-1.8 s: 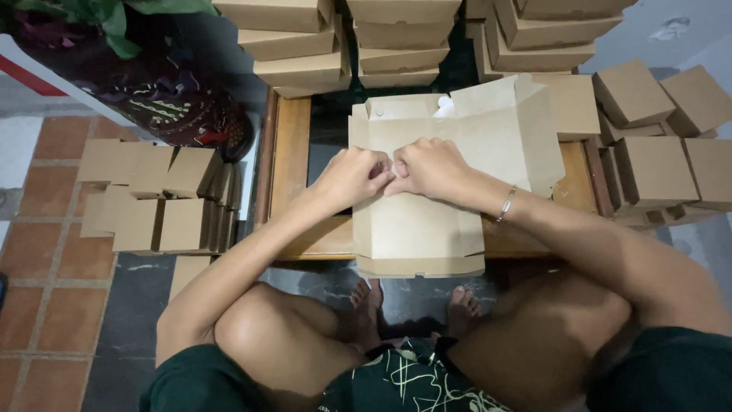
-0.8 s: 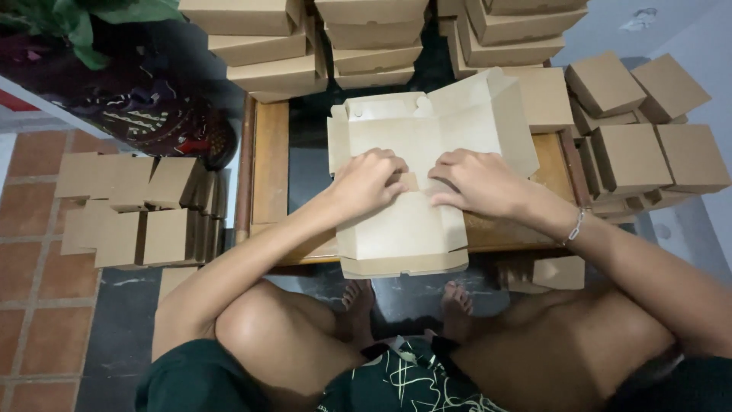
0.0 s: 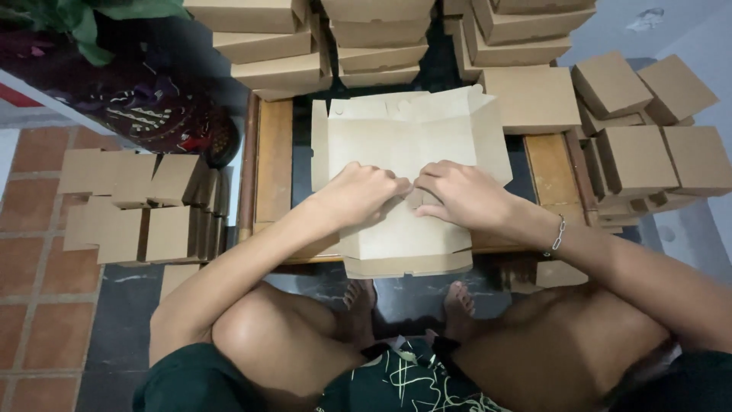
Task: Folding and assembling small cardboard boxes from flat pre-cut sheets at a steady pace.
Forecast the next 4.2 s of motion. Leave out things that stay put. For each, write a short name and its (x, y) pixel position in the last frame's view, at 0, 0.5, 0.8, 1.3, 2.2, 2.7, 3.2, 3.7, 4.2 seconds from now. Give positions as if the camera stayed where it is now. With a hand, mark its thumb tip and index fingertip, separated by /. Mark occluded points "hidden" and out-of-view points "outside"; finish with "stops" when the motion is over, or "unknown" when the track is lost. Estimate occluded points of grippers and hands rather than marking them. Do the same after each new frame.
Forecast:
left hand: (393, 197)/(395, 197) (398, 200)/(389, 195) (396, 190)/(390, 194) (391, 185)/(384, 193) (389, 201)/(392, 180) (384, 198)/(388, 185) (379, 198)/(382, 194) stops
right hand: (419, 213)/(422, 186) (411, 206)/(416, 191) (407, 187)/(412, 189) (425, 184)/(435, 186) (413, 188)/(424, 187) (409, 190)/(418, 186) (407, 192)/(415, 187) (401, 196)/(416, 187) (418, 193)/(438, 181)

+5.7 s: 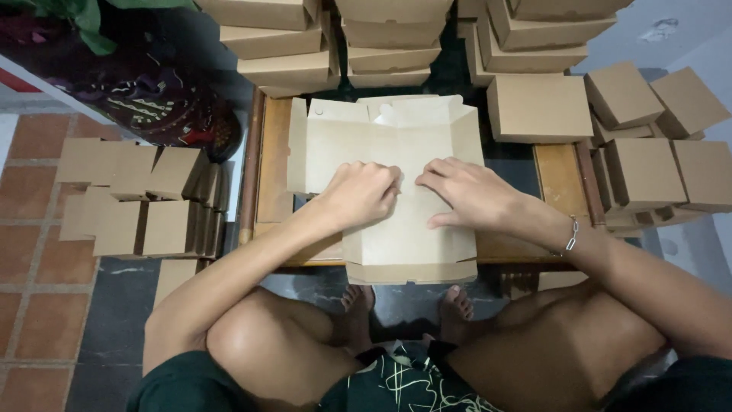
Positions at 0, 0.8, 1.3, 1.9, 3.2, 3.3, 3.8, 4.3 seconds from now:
flat die-cut cardboard box sheet: (387, 149) (369, 151) stops
left hand: (389, 187)/(385, 194) (396, 231)/(398, 187) (397, 214)/(392, 202) (401, 186)/(383, 200) (389, 184)/(391, 171) (389, 184)/(392, 167) (390, 187)/(388, 185) (385, 196)/(381, 197)
right hand: (432, 227)/(426, 184) (431, 222)/(422, 194) (433, 209)/(430, 203) (435, 190)/(452, 200) (439, 184)/(440, 176) (437, 186)/(443, 186) (443, 186)/(442, 185) (425, 190)/(429, 188)

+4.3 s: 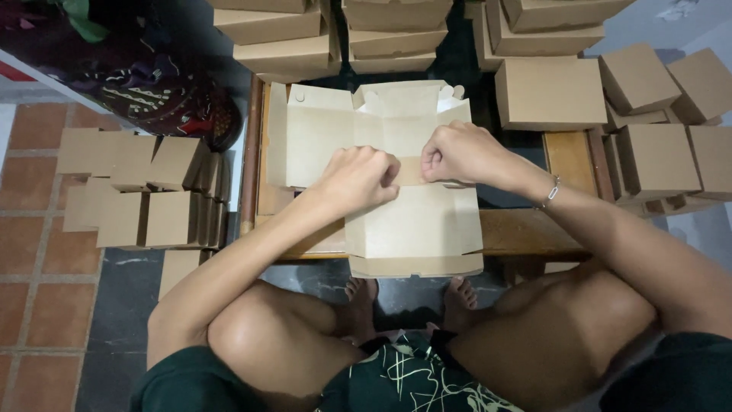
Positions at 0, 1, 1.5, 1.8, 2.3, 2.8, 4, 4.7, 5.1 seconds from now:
flat die-cut cardboard box sheet: (369, 136) (368, 138) (372, 139) (373, 138) (370, 136) (358, 140) stops
left hand: (388, 185)/(384, 186) (377, 193)/(379, 186) (380, 183)/(382, 187) (385, 183)/(384, 187) (424, 182)/(426, 151) (406, 170)/(406, 171) (413, 188)/(401, 201) (405, 196)/(416, 185) (414, 217)/(418, 183)
right hand: (429, 179)/(433, 177) (400, 182)/(404, 179) (422, 185)/(433, 178) (436, 188)/(448, 180) (448, 179)/(457, 179) (443, 196)/(445, 190) (436, 185)/(442, 174) (444, 195)/(455, 175) (437, 193)/(453, 177)

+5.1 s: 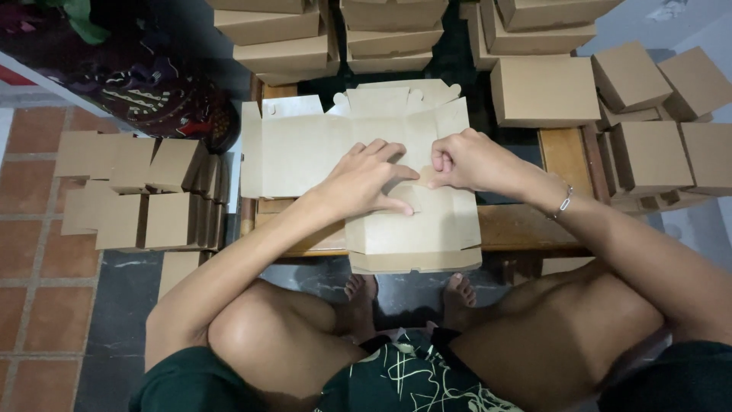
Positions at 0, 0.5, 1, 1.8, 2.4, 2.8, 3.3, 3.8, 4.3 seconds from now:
flat die-cut cardboard box sheet: (353, 143) (349, 143) (351, 143) (351, 142) (355, 142) (363, 134) (394, 103) (452, 126) (497, 151)
left hand: (410, 215)/(413, 181) (409, 206)/(410, 181) (404, 195)/(403, 176) (401, 189)/(400, 168) (401, 184)/(397, 168) (394, 163)/(392, 162) (433, 101)/(441, 100) (464, 165)/(471, 141) (430, 181)/(407, 162)
right hand: (432, 191)/(448, 175) (425, 188)/(439, 174) (417, 187)/(432, 176) (434, 191)/(453, 171) (457, 387)/(445, 378) (484, 373)/(453, 352) (400, 218)/(415, 102) (497, 90)/(492, 95) (520, 77)/(529, 81)

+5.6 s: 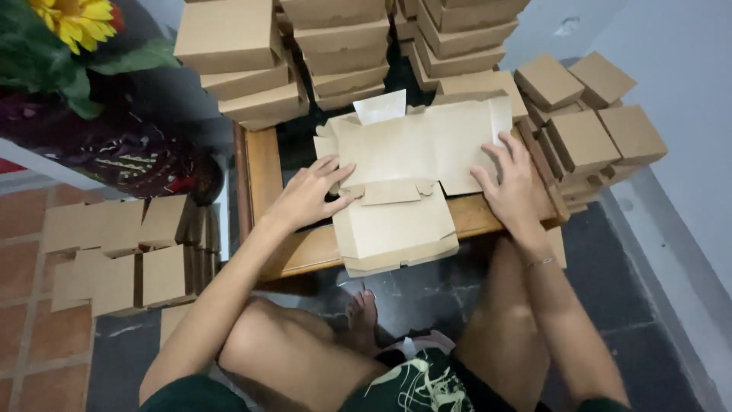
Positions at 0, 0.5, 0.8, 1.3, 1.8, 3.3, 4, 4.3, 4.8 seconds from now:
flat die-cut cardboard box sheet: (417, 151) (421, 147) (415, 153) (410, 154) (412, 150) (409, 161) (408, 179) (416, 173) (422, 176)
left hand: (349, 197)/(353, 166) (351, 190)/(354, 164) (349, 189)/(353, 166) (341, 194)/(341, 169) (345, 195)/(346, 169) (337, 180)/(334, 184) (340, 178)/(337, 177) (345, 180)/(343, 181) (358, 185)/(357, 165)
right hand: (473, 168)/(486, 146) (476, 168)/(482, 159) (481, 202)/(487, 200) (387, 328)/(397, 329) (364, 317)/(365, 314) (363, 173)/(374, 167) (356, 198)/(353, 177) (371, 215)/(366, 185) (370, 234)/(361, 193)

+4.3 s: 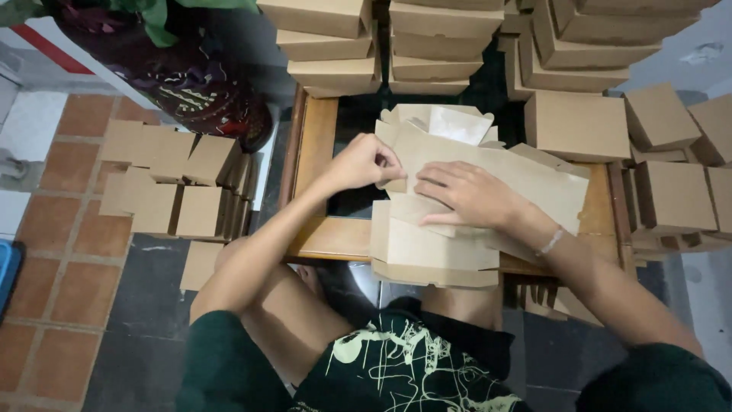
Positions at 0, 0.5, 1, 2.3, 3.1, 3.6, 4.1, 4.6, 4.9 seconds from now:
left hand: (399, 177)/(396, 178) (412, 187)/(415, 164) (410, 187)/(420, 160) (413, 189)/(427, 156) (414, 190)/(428, 153) (415, 190)/(428, 153) (413, 189)/(427, 152) (411, 183)/(422, 153) (415, 164)/(420, 140)
right hand: (420, 224)/(421, 188) (414, 244)/(414, 197) (419, 238)/(419, 198) (414, 237)/(404, 203) (426, 227)/(422, 207) (423, 227)/(418, 202) (426, 224)/(420, 201) (420, 228)/(411, 199) (418, 229)/(404, 198)

